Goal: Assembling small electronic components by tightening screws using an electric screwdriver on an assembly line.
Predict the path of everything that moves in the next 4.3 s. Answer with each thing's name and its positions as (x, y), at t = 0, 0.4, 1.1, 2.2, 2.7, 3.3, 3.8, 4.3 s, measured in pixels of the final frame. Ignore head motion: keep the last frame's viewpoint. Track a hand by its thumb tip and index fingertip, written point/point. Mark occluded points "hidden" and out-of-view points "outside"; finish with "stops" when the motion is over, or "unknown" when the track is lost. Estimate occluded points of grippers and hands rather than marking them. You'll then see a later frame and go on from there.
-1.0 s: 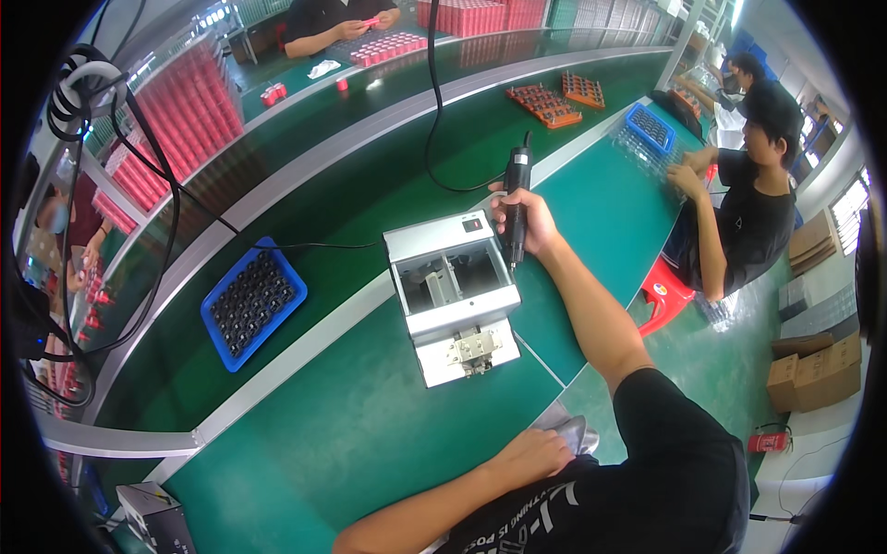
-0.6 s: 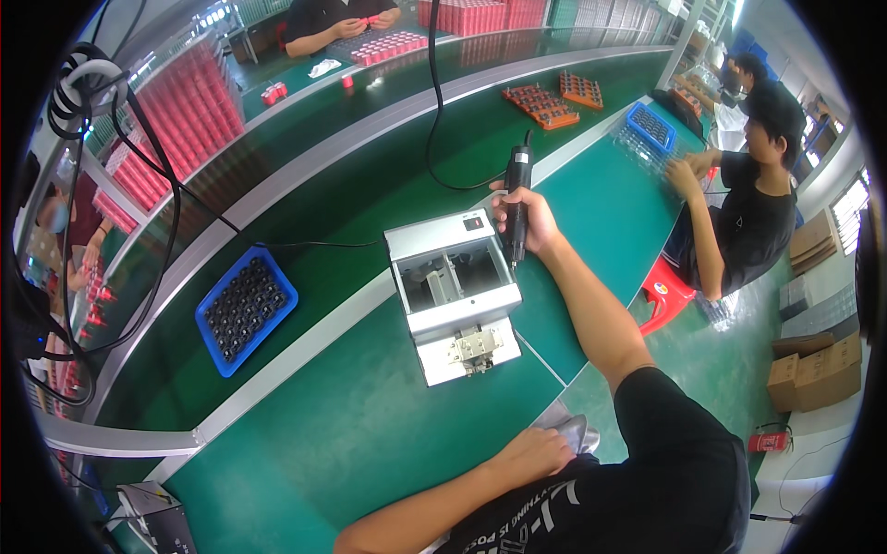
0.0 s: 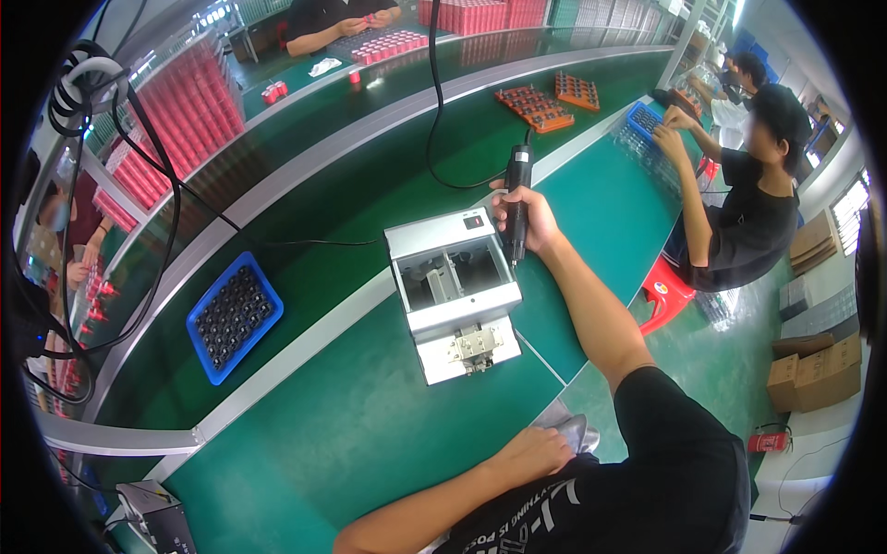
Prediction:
black electric screwdriver: (517, 202) (507, 213) (504, 275) stops
orange tray of components: (535, 109) (535, 109) (535, 109) (535, 109) (488, 129) (471, 139) (463, 139) (446, 140)
right hand: (508, 196)/(495, 185) (494, 195)/(496, 197) (500, 226)/(509, 229) (512, 149)/(550, 135) (506, 133)/(557, 123) (489, 152)/(541, 126) (481, 166)/(529, 120) (466, 167)/(509, 119)

